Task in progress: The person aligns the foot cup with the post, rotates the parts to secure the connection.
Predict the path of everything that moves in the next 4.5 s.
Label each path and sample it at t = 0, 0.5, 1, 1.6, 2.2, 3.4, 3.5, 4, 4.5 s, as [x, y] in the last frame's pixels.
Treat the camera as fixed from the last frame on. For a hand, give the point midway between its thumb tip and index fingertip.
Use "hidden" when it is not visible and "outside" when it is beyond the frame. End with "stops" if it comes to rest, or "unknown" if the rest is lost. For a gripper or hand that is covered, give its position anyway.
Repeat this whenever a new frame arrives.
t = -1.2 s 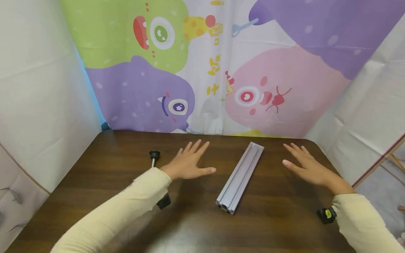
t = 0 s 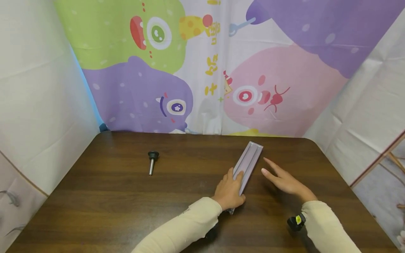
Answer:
silver aluminum extrusion post: [241, 176] [241, 176] [241, 175] [240, 173] [240, 172] [231, 162] [230, 160] [229, 161] [230, 169]
left hand: [239, 180] [238, 179] [236, 177] [235, 175] [235, 174] [223, 168] [222, 168] [220, 175] [220, 185]
right hand: [259, 162] [254, 158] [252, 156] [242, 158] [240, 157] [231, 143] [229, 142] [227, 147] [228, 164]

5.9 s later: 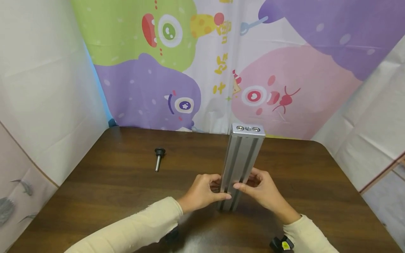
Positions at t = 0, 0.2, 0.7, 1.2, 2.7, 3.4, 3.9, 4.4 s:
black foot cup with threaded stem: [159, 156] [159, 156] [159, 156] [159, 156] [159, 155] [162, 141] [173, 114] [208, 93]
left hand: [226, 187] [226, 187] [203, 169] [159, 144] [161, 148] [162, 133] [176, 110] [209, 86]

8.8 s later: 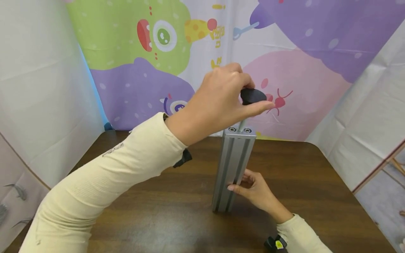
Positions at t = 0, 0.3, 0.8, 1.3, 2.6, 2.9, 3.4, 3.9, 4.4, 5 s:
left hand: [256, 104] [258, 97] [248, 93] [248, 99] [255, 98] [254, 100] [252, 99] [253, 95] [250, 102] [255, 99]
right hand: [226, 181] [226, 181] [226, 180] [226, 180] [226, 180] [226, 180] [226, 180] [225, 179] [223, 184] [222, 188]

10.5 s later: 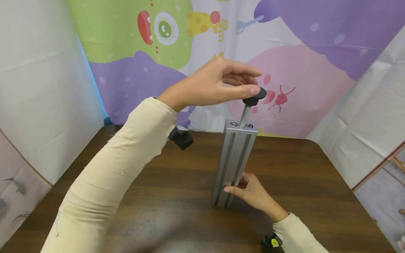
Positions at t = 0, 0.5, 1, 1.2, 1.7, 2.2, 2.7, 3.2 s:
left hand: [254, 87] [252, 99] [256, 96] [256, 95] [257, 94] [249, 100] [252, 91] [257, 90]

